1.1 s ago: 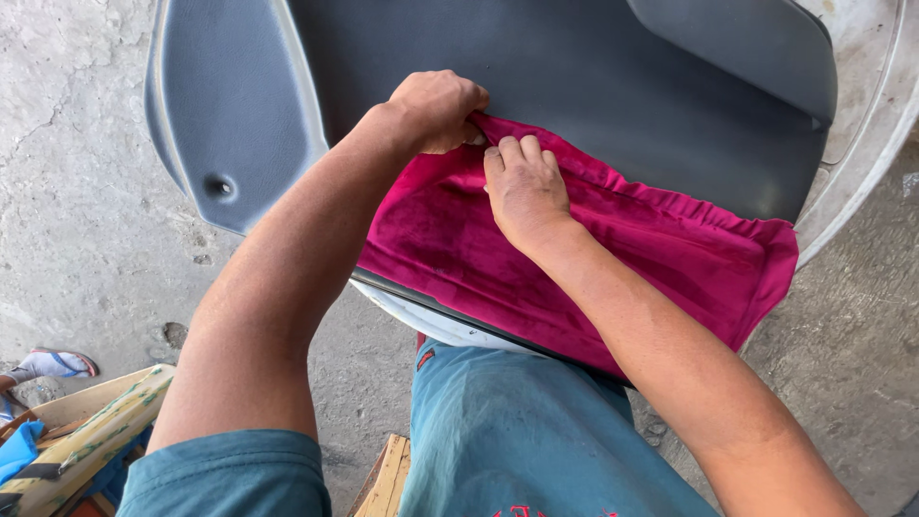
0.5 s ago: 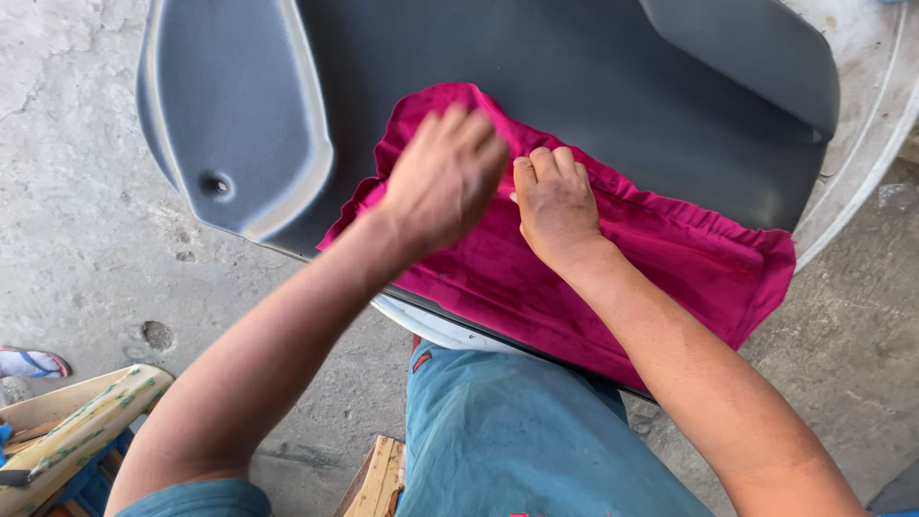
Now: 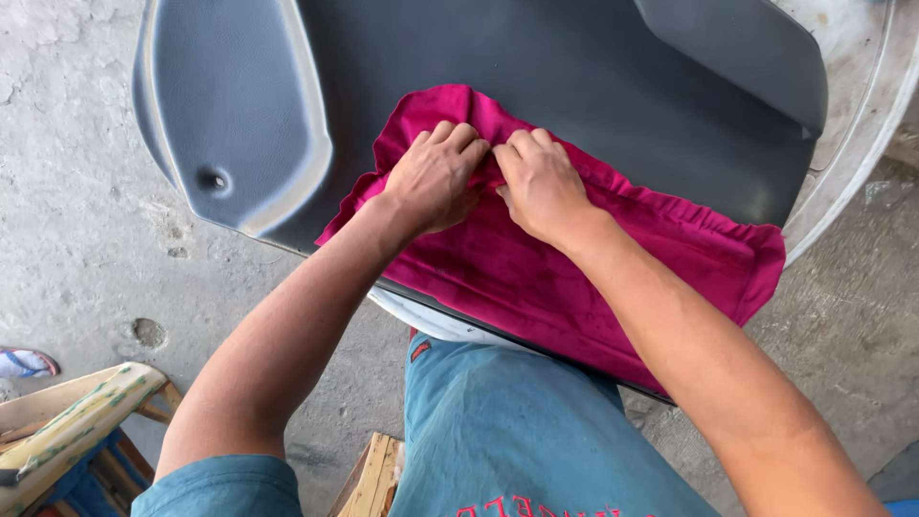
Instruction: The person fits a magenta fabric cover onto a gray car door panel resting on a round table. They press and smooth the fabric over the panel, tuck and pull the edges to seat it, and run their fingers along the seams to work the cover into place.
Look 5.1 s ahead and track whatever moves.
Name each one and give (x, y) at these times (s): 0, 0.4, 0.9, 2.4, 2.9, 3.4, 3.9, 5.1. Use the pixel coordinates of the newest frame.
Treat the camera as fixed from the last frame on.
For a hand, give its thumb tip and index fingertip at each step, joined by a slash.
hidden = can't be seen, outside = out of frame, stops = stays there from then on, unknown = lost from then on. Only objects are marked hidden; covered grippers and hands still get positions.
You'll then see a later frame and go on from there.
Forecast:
left hand: (478, 195)/(485, 147) (467, 190)/(482, 146) (474, 189)/(471, 139) (460, 188)/(455, 136) (445, 184)/(446, 137) (434, 185)/(439, 133) (440, 176)/(431, 135) (385, 190)/(377, 149)
right hand: (501, 189)/(498, 160) (510, 188)/(502, 150) (504, 194)/(498, 142) (481, 187)/(477, 137) (478, 188)/(470, 133) (495, 188)/(494, 146) (585, 213)/(590, 186) (701, 251)/(731, 241)

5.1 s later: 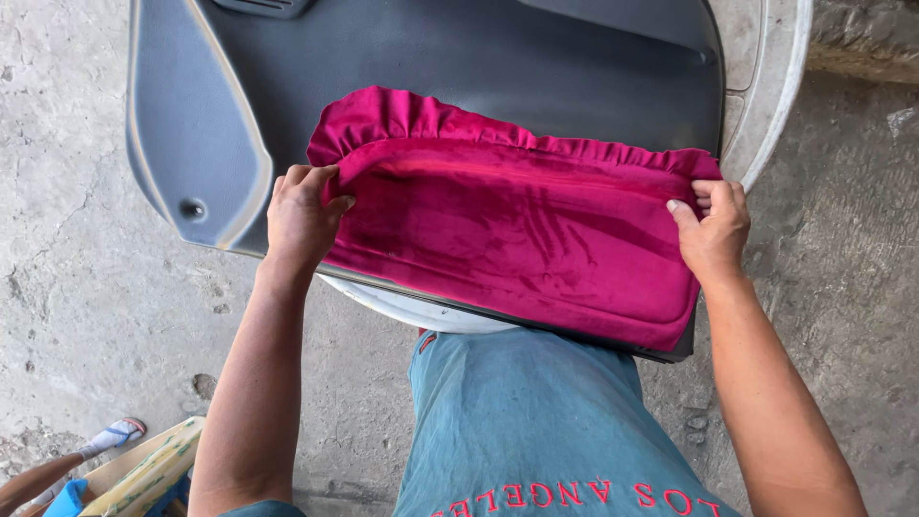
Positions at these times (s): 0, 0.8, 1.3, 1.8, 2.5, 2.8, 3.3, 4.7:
magenta fabric cover: (510, 223) (504, 224) (512, 224) (517, 222) (519, 221) (516, 214) (562, 208) (551, 197)
left hand: (350, 203)/(335, 168) outside/(416, 503) unknown
right hand: (671, 201)/(696, 184) (669, 197)/(696, 186) (671, 195)/(697, 186) (676, 192)/(702, 187) (676, 192)/(703, 184) (680, 189)/(708, 180) (708, 187)/(737, 173) (747, 189)/(789, 170)

